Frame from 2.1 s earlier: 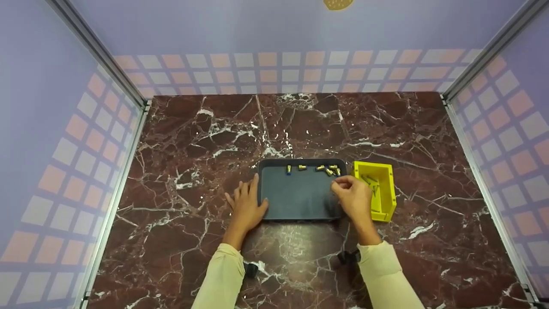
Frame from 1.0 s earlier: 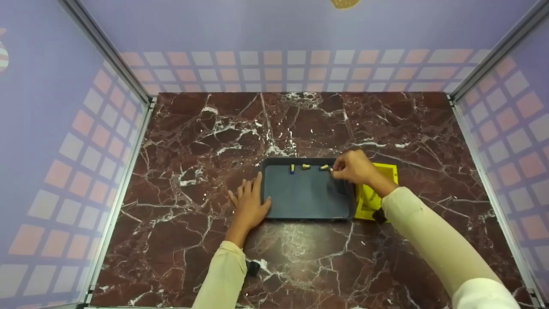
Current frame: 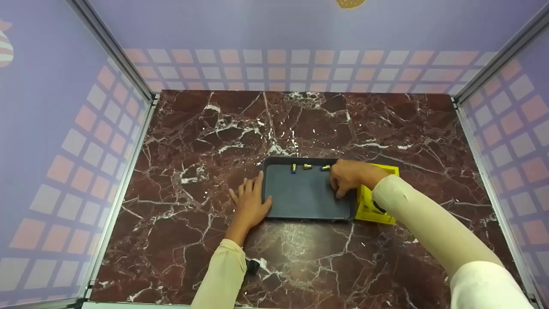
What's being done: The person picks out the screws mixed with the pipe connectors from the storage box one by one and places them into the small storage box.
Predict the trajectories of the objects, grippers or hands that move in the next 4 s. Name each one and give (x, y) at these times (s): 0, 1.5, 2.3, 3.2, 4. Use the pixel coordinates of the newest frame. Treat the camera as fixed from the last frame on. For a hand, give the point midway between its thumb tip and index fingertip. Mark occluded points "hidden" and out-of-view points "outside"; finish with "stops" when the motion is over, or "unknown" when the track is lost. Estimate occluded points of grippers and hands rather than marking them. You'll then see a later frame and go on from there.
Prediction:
small dark screw: hidden (332, 185) (359, 178) (379, 183) (378, 182)
right hand: (335, 191) (332, 185) (357, 172) (377, 177) (377, 178)

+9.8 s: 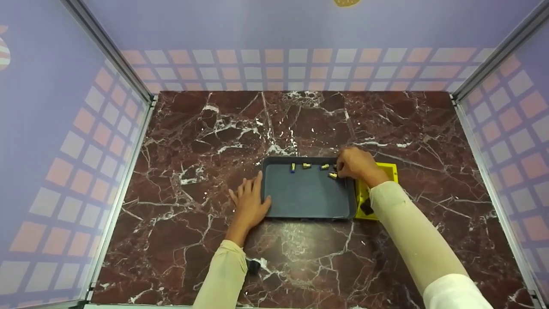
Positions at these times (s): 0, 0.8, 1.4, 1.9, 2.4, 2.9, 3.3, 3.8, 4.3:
small dark screw: hidden (345, 165) (364, 165) (379, 172) (382, 177) (381, 179) hidden hidden hidden
right hand: (337, 170) (343, 162) (362, 160) (376, 169) (379, 174) (379, 176) (377, 174) (364, 171) (346, 167)

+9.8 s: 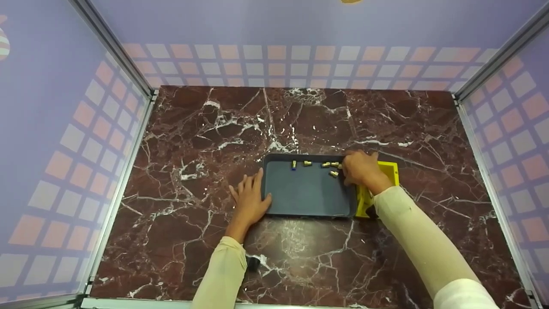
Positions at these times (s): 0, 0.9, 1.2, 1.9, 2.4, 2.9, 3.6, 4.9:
small dark screw: hidden (344, 174) (345, 170) (364, 163) (376, 167) (378, 175) (375, 180) hidden
right hand: (345, 178) (343, 173) (345, 168) (364, 160) (376, 164) (379, 172) (375, 176) (380, 171)

